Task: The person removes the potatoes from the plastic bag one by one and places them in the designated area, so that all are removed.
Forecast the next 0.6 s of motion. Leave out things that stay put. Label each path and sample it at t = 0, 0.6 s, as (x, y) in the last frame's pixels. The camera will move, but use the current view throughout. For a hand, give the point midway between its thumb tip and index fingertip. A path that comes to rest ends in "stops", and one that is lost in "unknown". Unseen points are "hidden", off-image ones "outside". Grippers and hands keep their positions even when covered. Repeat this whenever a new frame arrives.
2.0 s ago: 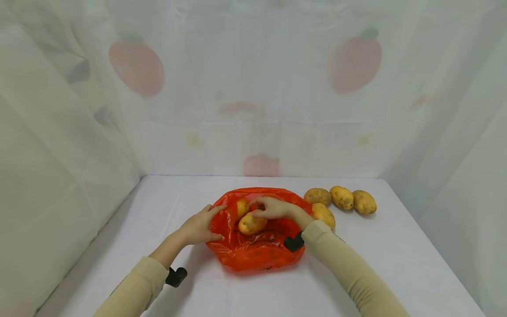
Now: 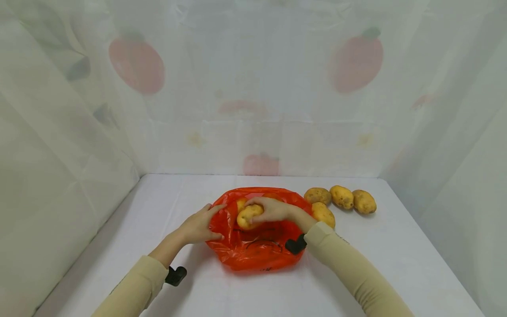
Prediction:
yellow potato: (250, 217) (253, 206)
right hand: (241, 216) (244, 206)

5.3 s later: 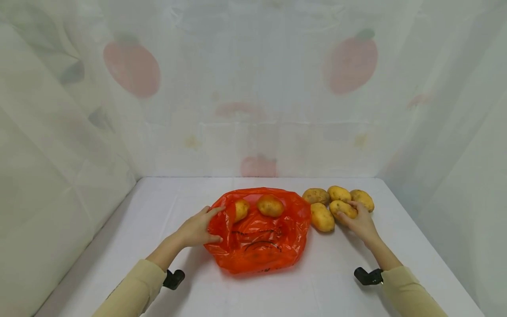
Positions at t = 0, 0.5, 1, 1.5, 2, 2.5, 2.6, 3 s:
right hand: (340, 208) (339, 208) (339, 208) (340, 207) (344, 198) (336, 187) (333, 185) (314, 181)

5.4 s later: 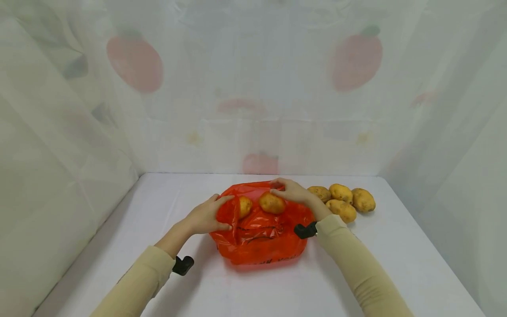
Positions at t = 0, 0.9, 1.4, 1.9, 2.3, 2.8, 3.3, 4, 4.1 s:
right hand: (264, 189) (269, 191) (267, 196) (266, 199) (265, 199) (263, 199) (260, 200) (265, 194) (267, 193)

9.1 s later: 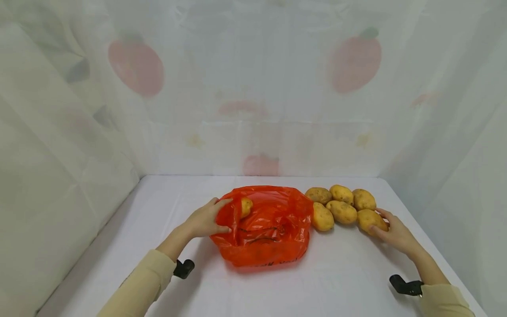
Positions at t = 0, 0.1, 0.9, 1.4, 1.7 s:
right hand: (368, 220) (368, 220) (354, 200) (323, 186) (309, 180)

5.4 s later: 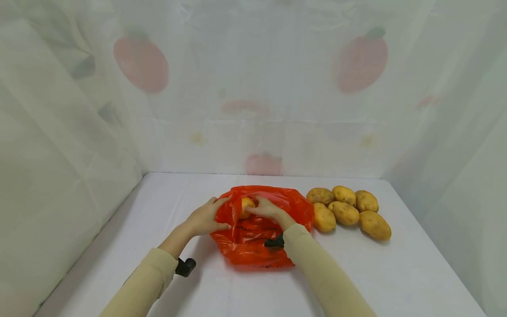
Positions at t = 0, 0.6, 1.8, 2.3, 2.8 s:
yellow potato: (246, 207) (247, 209) (253, 207) (257, 204) (262, 201)
right hand: (240, 203) (239, 206) (244, 204) (250, 201) (255, 198)

